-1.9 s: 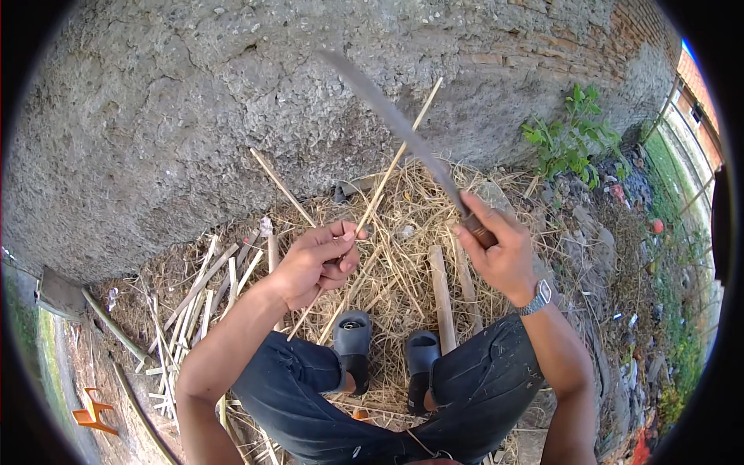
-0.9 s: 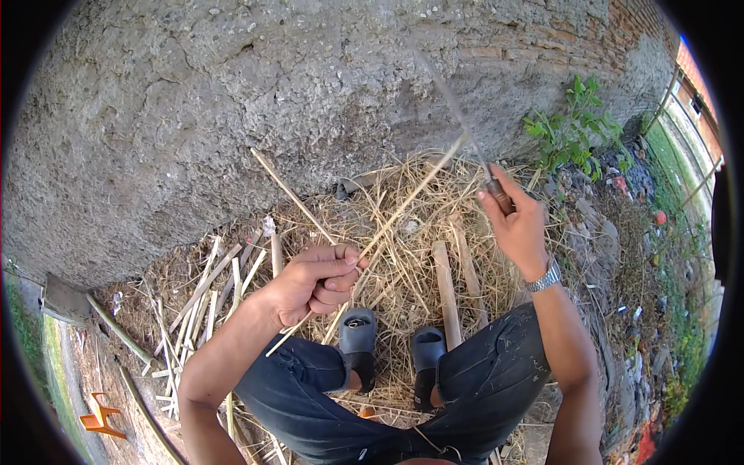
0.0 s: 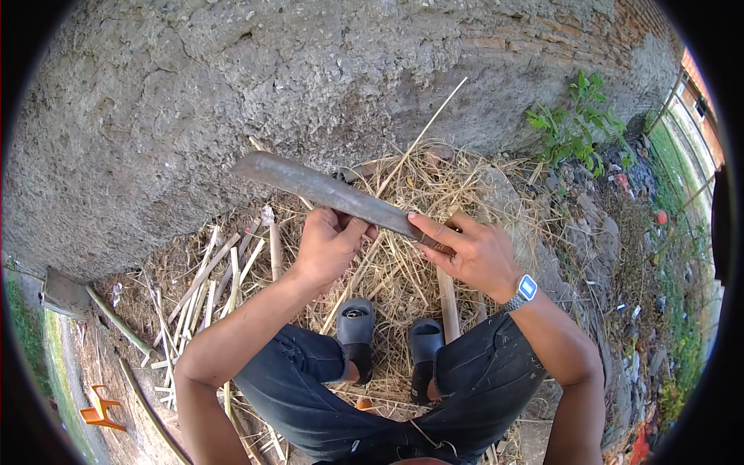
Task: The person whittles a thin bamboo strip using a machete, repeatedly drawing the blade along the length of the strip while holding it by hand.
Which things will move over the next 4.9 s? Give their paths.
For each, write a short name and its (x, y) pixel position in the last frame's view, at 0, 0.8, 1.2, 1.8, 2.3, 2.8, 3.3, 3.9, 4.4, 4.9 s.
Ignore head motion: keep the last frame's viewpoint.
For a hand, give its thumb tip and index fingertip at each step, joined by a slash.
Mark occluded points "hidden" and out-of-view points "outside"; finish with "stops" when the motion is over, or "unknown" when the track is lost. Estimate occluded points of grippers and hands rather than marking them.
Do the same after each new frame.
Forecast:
machete with wooden handle: (355, 202) (513, 118) (525, 117) (528, 146) (526, 151) (545, 125) (580, 112) (540, 122) (468, 161) (447, 160)
thin bamboo strip: (381, 188) (358, 177) (405, 213) (397, 228) (394, 211) (376, 155) (379, 116) (348, 161) (317, 170) (268, 165)
left hand: (368, 212)/(372, 213) (329, 221)/(336, 227) (372, 239)/(378, 244) (344, 241)/(349, 232) (321, 233)/(320, 228) (266, 171)/(250, 163) (250, 165)/(235, 184) (223, 158)/(209, 156) (272, 145)/(296, 139) (285, 173)/(293, 151)
right hand: (426, 250)/(413, 216) (518, 172)/(528, 157) (502, 178)/(507, 177) (494, 203)/(519, 189) (506, 200)/(533, 177) (510, 184)/(538, 169) (513, 181)/(543, 176) (487, 198)/(513, 184) (452, 219)/(472, 204) (447, 208)/(462, 212)

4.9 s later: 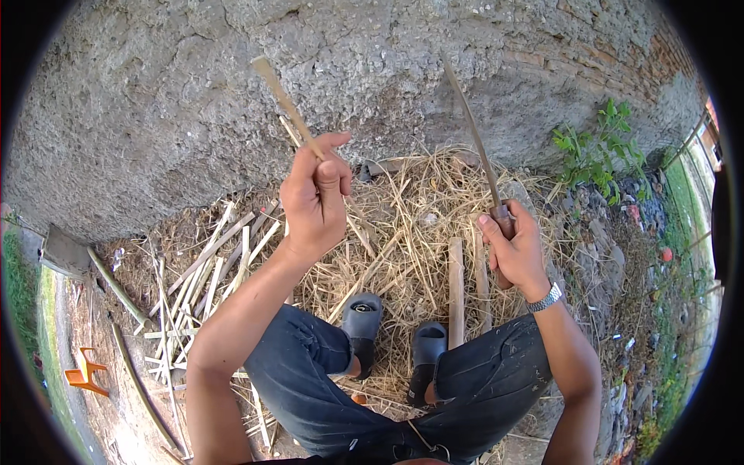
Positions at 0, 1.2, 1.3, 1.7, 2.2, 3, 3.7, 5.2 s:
machete with wooden handle: (486, 169) (396, 188) (411, 180) (401, 193) (423, 169) (417, 178) (490, 148) (375, 240)
thin bamboo strip: (314, 146) (352, 242) (365, 243) (372, 274) (380, 255) (379, 271) (379, 263) (378, 287)
left hand: (332, 157)/(341, 136) (382, 205)/(395, 208) (381, 216)/(394, 214) (393, 243)/(404, 243) (400, 218)/(412, 218) (401, 236)/(414, 230) (390, 239)/(410, 241) (394, 257)/(398, 265)
right hand: (480, 216)/(492, 222) (468, 258)/(474, 215) (466, 258)/(469, 216) (463, 262)/(459, 223) (465, 250)/(470, 208) (464, 248)/(466, 208) (499, 225)/(506, 195) (450, 290)/(440, 251)

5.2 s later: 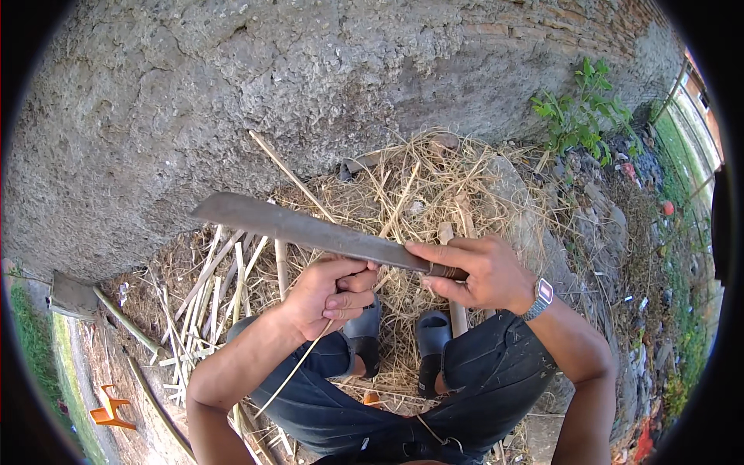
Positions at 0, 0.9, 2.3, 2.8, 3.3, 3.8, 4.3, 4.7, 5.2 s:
machete with wooden handle: (343, 241) (496, 128) (432, 147) (375, 170) (346, 204) (369, 181) (479, 114) (540, 149) (518, 141)
thin bamboo strip: (352, 287) (279, 178) (370, 252) (404, 170) (413, 182) (423, 188) (418, 191) (455, 209) (462, 220)
left hand: (365, 255)/(369, 263) (318, 178)/(331, 176) (354, 257)/(357, 267) (367, 221)/(363, 251) (374, 241)/(375, 254) (368, 252)/(365, 274) (357, 263)/(348, 288) (392, 274)/(390, 307) (416, 276)/(420, 301)
right hand: (429, 280)/(411, 242) (467, 204)/(479, 189) (476, 216)/(482, 193) (436, 246)/(452, 219) (418, 261)/(430, 227) (439, 248)/(449, 228) (501, 168)/(497, 180) (510, 161)/(511, 162) (478, 193)/(496, 182)

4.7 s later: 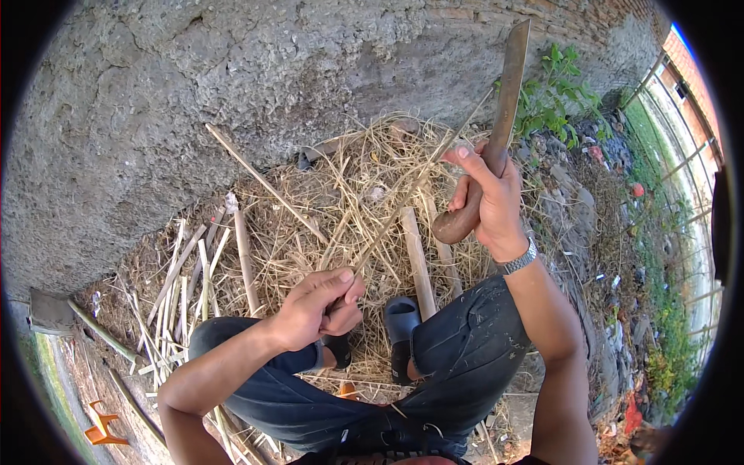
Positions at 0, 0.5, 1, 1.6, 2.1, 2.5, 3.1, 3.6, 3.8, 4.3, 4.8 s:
machete with wooden handle: (502, 130) (478, 122) (295, 238) (338, 155) (473, 131) (372, 164) (400, 141) (367, 130) (308, 170) (326, 179) (449, 117)
thin bamboo strip: (410, 194) (419, 205) (360, 178) (350, 201) (330, 182) (297, 147) (277, 180) (314, 194) (330, 174) (345, 176) (334, 194)
left hand: (347, 265)/(348, 299) (373, 265)/(380, 290) (333, 248)/(353, 241) (322, 261)/(344, 265) (332, 250)/(351, 238) (358, 218)/(363, 213) (222, 176)/(177, 146) (279, 226)/(288, 213) (297, 216)/(310, 209) (320, 213)/(330, 213) (297, 244)/(306, 231)
right hand: (469, 142)/(471, 143) (436, 176)/(454, 164) (372, 270)/(385, 250) (405, 208)/(416, 197) (451, 164)/(460, 166) (387, 251)/(399, 219) (424, 233)/(430, 202) (402, 219)/(425, 182) (382, 242)/(394, 201) (397, 221)/(416, 198) (464, 167)/(480, 185)

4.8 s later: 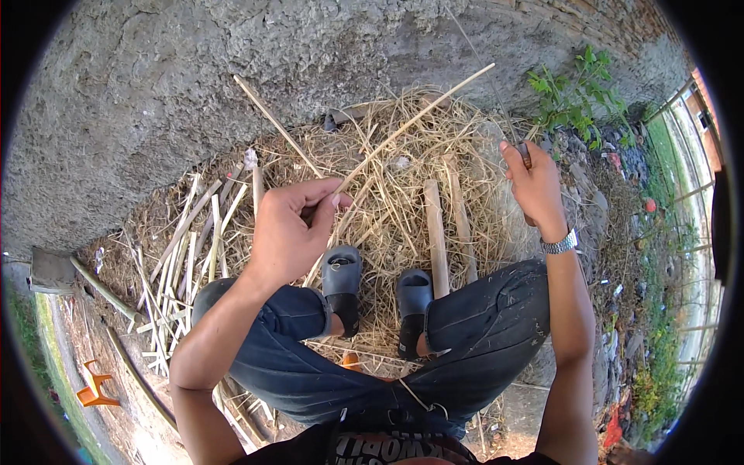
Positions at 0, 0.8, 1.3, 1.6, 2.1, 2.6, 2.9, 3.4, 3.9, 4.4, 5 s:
machete with wooden handle: (494, 93) (348, 150) (384, 109) (362, 131) (397, 117) (405, 122) (488, 78) (436, 85) (393, 118) (365, 183) (511, 105)
thin bamboo strip: (378, 150) (378, 134) (375, 162) (371, 163) (378, 163) (389, 167) (374, 163) (371, 159) (366, 175) (385, 177) (313, 111)
left hand: (333, 197)/(343, 185) (362, 179)/(370, 176) (361, 191)/(365, 181) (353, 199)/(358, 188) (348, 204)/(356, 197) (347, 212)/(356, 203) (323, 219)/(334, 209) (334, 205)/(346, 199) (332, 210)/(345, 202) (343, 212)/(354, 206) (337, 175)/(342, 168)
right hand: (503, 144)/(516, 165) (416, 204)/(439, 183) (434, 177)/(458, 170) (426, 182)/(451, 174) (453, 163)/(474, 164) (458, 172)/(479, 172) (505, 133)/(521, 153) (480, 154)/(492, 157) (445, 185)/(464, 168) (437, 209)/(453, 191) (507, 140)/(507, 158)

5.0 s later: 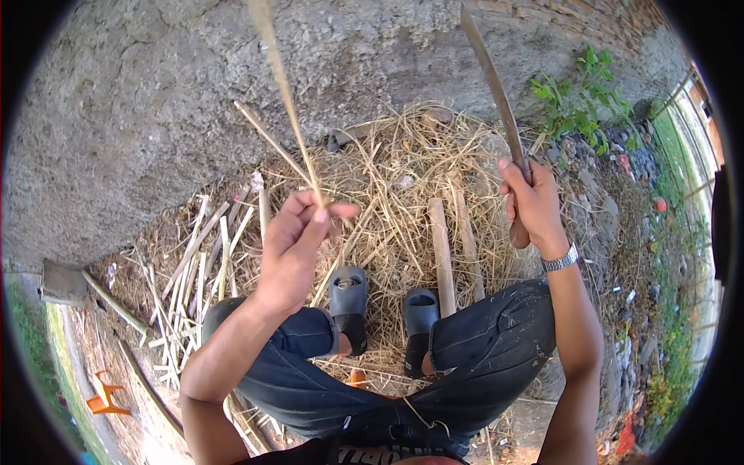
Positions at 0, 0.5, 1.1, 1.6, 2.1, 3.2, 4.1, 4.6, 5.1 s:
machete with wooden handle: (508, 122) (381, 165) (410, 160) (444, 137) (353, 176) (335, 180) (551, 105) (508, 136) (510, 129)
thin bamboo strip: (302, 145) (277, 163) (329, 220) (382, 201) (372, 209) (377, 197) (357, 196) (434, 197) (403, 189)
left hand: (329, 209)/(335, 201) (321, 184)/(323, 175) (313, 221)/(317, 210) (343, 223)/(351, 210) (354, 221)/(358, 210) (347, 229)/(357, 221) (325, 245)/(343, 226) (393, 251)/(409, 241) (387, 227)/(398, 208)
right hand: (504, 160)/(506, 178) (421, 242)/(449, 229) (451, 225)/(471, 212) (452, 200)/(477, 186) (411, 235)/(433, 213) (409, 229)/(429, 206) (538, 138)/(537, 153) (458, 167)/(476, 169) (496, 148)/(484, 164)

